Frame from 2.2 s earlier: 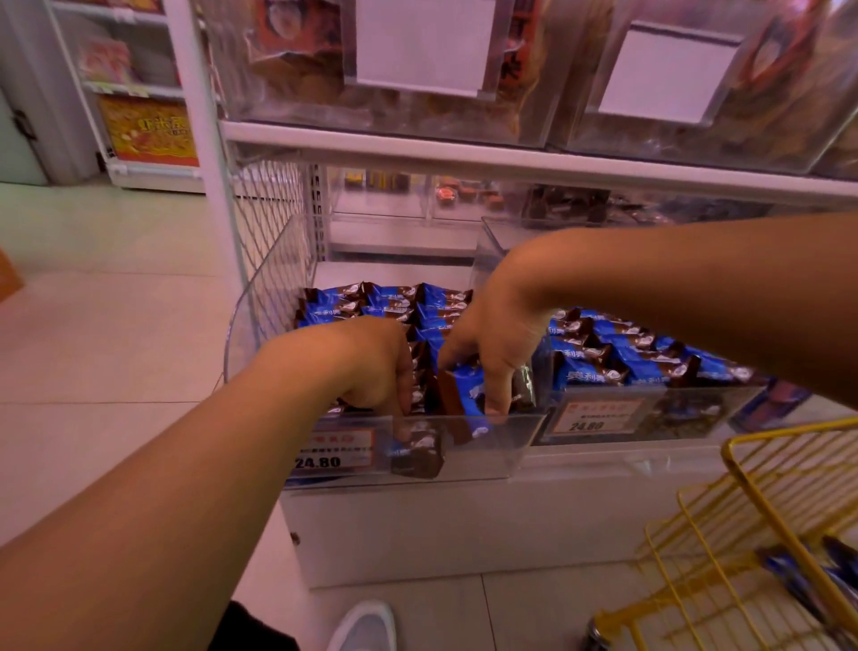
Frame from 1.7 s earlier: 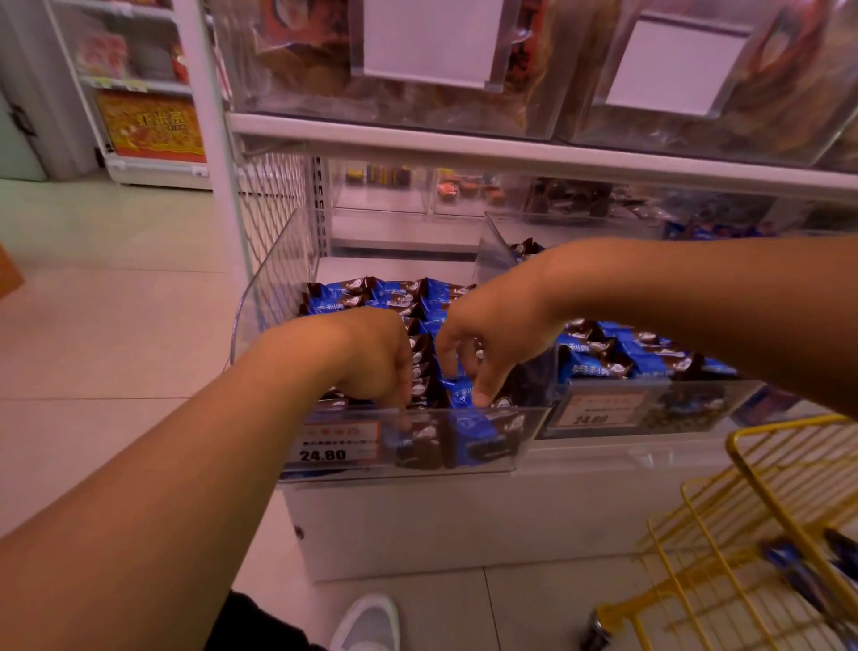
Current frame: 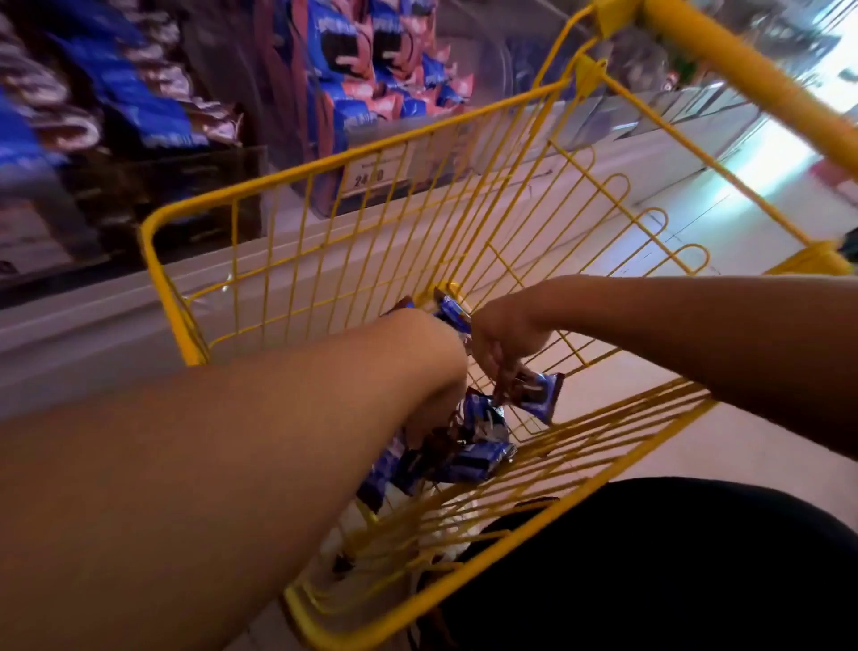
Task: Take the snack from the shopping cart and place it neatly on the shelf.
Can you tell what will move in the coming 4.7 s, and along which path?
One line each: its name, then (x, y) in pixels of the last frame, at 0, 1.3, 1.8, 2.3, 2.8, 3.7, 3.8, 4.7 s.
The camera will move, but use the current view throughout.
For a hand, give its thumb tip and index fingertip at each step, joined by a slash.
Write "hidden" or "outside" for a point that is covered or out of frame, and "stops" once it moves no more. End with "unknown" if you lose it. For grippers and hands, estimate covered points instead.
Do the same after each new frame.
bunch of blue and brown snack packets: (463, 423) (139, 201) (71, 226) (94, 201) (69, 244) hidden hidden outside
right hand: (501, 382)/(497, 383) (8, 93)/outside outside (8, 11)/outside outside/(26, 46) unknown

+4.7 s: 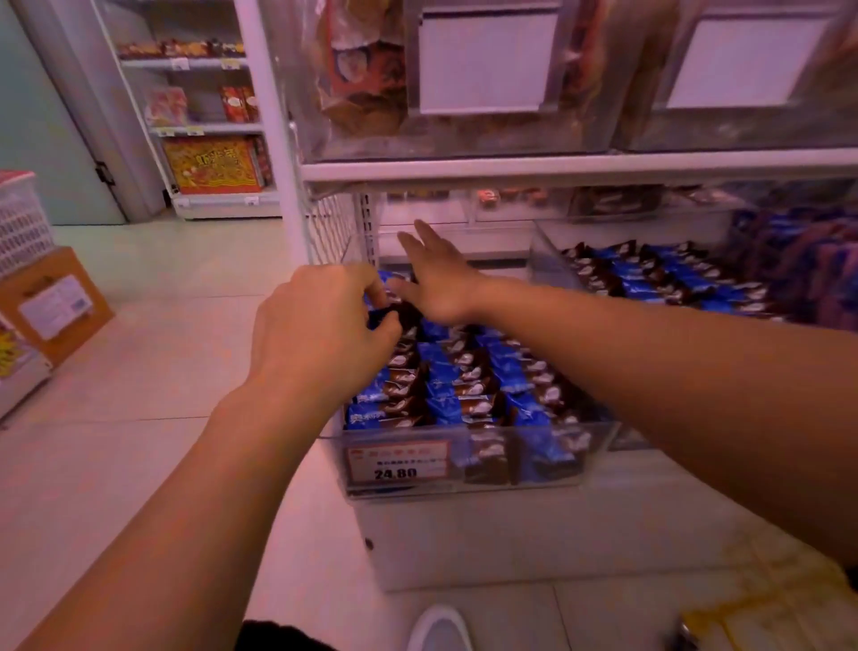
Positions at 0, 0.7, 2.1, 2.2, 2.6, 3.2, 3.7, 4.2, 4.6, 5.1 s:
bunch of blue and brown snack packets: outside outside outside outside outside (764, 302) (627, 324) (646, 358) (692, 339) (638, 369)
left hand: (401, 310)/(386, 305) outside unknown
right hand: (387, 282)/(401, 231) outside unknown

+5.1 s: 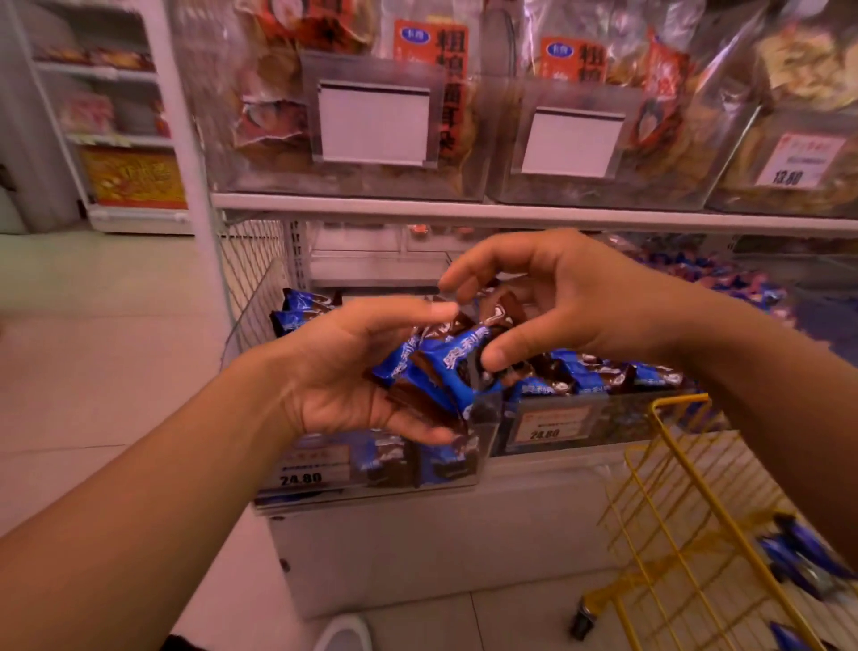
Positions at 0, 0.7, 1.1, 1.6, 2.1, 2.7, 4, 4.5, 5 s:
bunch of blue and brown snack packets: (449, 362) (324, 295) (290, 329) (306, 357) hidden hidden (308, 346) stops
bunch of blue and brown snack packets: (812, 551) (812, 551) (812, 551) (812, 551) (812, 551) (773, 601) (610, 366) (605, 368) (612, 361)
left hand: (452, 347)/(492, 347) (290, 242)/(291, 283) (264, 331)/(235, 347) (298, 313)/(281, 332) outside/(819, 510) outside/(774, 620) (645, 380)/(604, 341) (639, 400)/(613, 350) (626, 377)/(607, 327)
right hand: (488, 361)/(448, 284) (349, 312)/(342, 303) (277, 364)/(296, 293) (292, 379)/(280, 294) outside (785, 592)/(787, 537) (648, 423)/(658, 330) (657, 408)/(669, 322) (662, 408)/(695, 346)

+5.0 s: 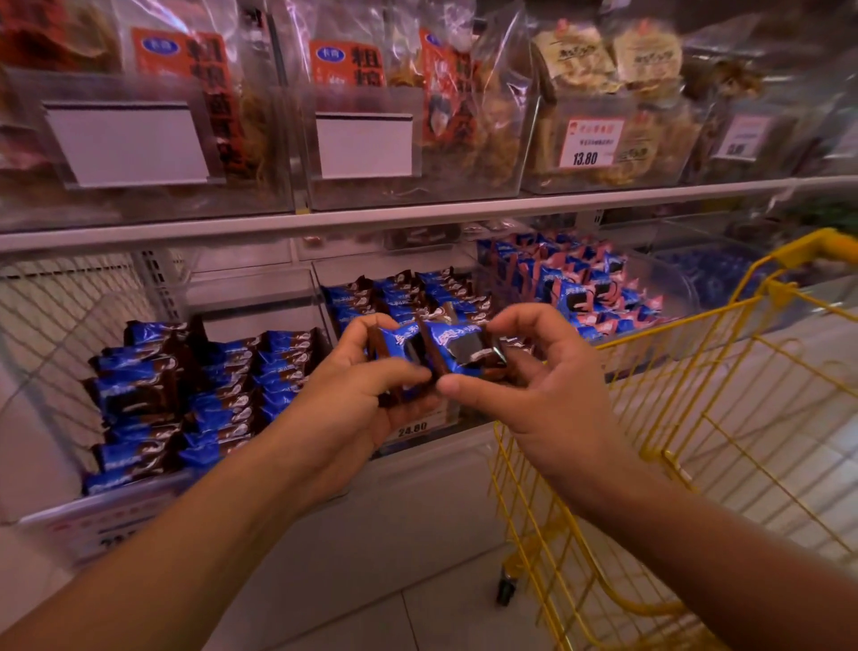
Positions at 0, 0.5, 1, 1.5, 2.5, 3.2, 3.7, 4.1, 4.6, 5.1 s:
bunch of blue and brown snack packets: (440, 352) (370, 376) (149, 381) (108, 432) hidden hidden hidden hidden hidden (119, 418)
left hand: (428, 369)/(413, 322) (356, 378)/(352, 342) (122, 363)/(125, 328) (76, 379)/(89, 374) (149, 441)/(137, 357) (167, 426)/(127, 360) (202, 403)/(201, 328) (188, 376)/(140, 317) (170, 354)/(153, 347) (147, 474)/(162, 474)
right hand: (447, 396)/(481, 329) (379, 371)/(388, 299) (139, 412)/(125, 359) (88, 471)/(113, 378) (171, 269)/(199, 302) (146, 271)/(141, 333) (220, 429)/(224, 432) (156, 312)/(172, 327) (157, 301)/(177, 319) (274, 445)/(278, 436)

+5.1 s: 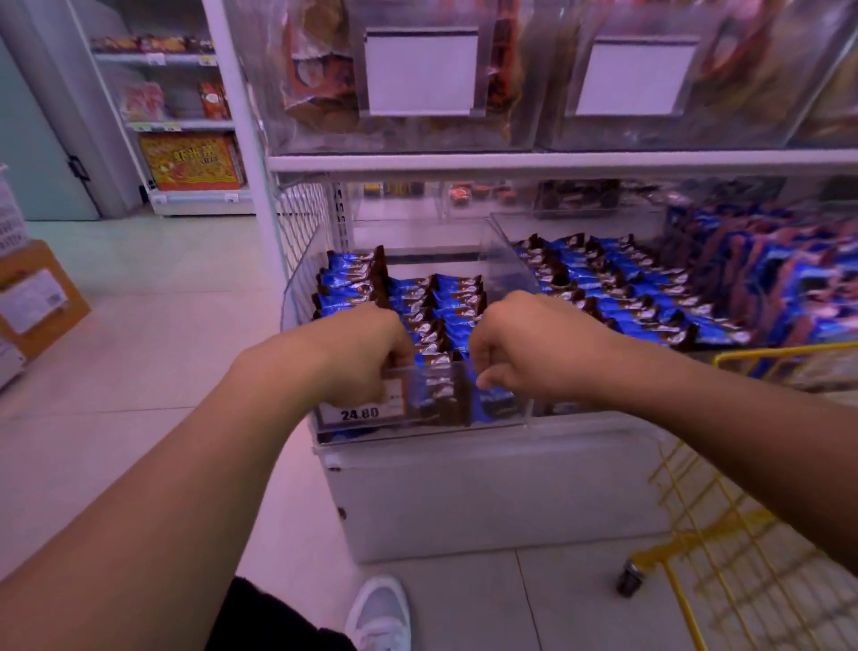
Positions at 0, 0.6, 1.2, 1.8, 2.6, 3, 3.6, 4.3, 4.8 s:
bunch of blue and brown snack packets: (399, 360) (399, 360) (399, 360) (399, 360) (399, 360) (399, 360) (399, 360) (399, 360) (346, 335)
left hand: (374, 381)/(394, 383) (389, 378)/(384, 363) (339, 377)/(358, 354) (349, 376)/(365, 372) (386, 359)/(366, 352) (345, 324)/(354, 308) (346, 347)/(349, 321) (352, 339)/(361, 315) (323, 293)/(344, 288)
right hand: (477, 379)/(484, 371) (461, 371)/(473, 364) (474, 373)/(481, 369) (483, 372)/(487, 369) (425, 333)/(441, 342) (379, 310)/(378, 311) (366, 263)/(351, 280) (396, 249)/(385, 270) (369, 352)/(363, 328)

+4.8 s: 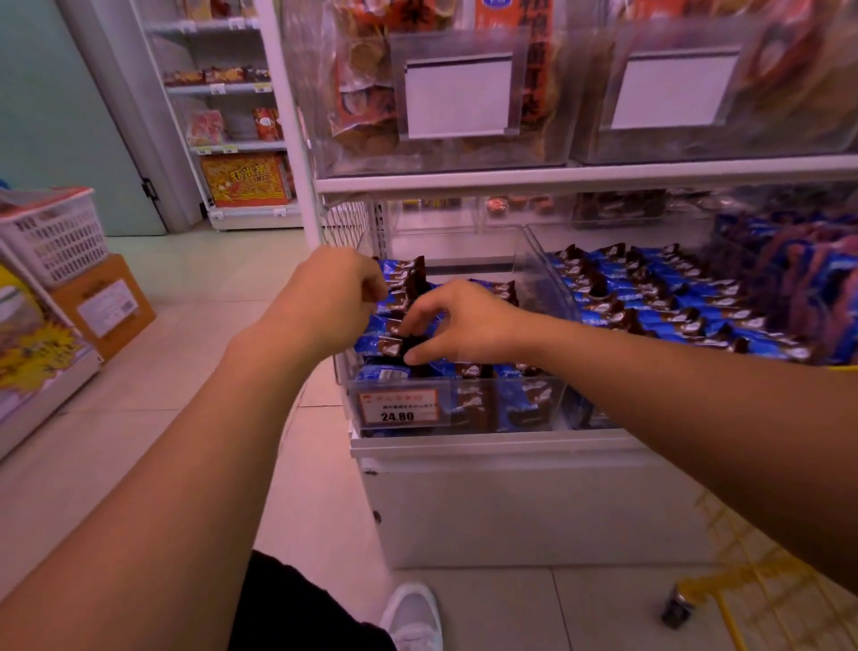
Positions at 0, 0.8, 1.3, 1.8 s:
bunch of blue and brown snack packets: (385, 344) (404, 342) (404, 341) (396, 351)
left hand: (364, 304)/(384, 299) (382, 353)/(387, 327) (377, 351)/(385, 320) (365, 341)/(380, 298)
right hand: (406, 360)/(401, 337) (398, 332)/(409, 319) (402, 312)/(405, 313) (425, 303)/(423, 307)

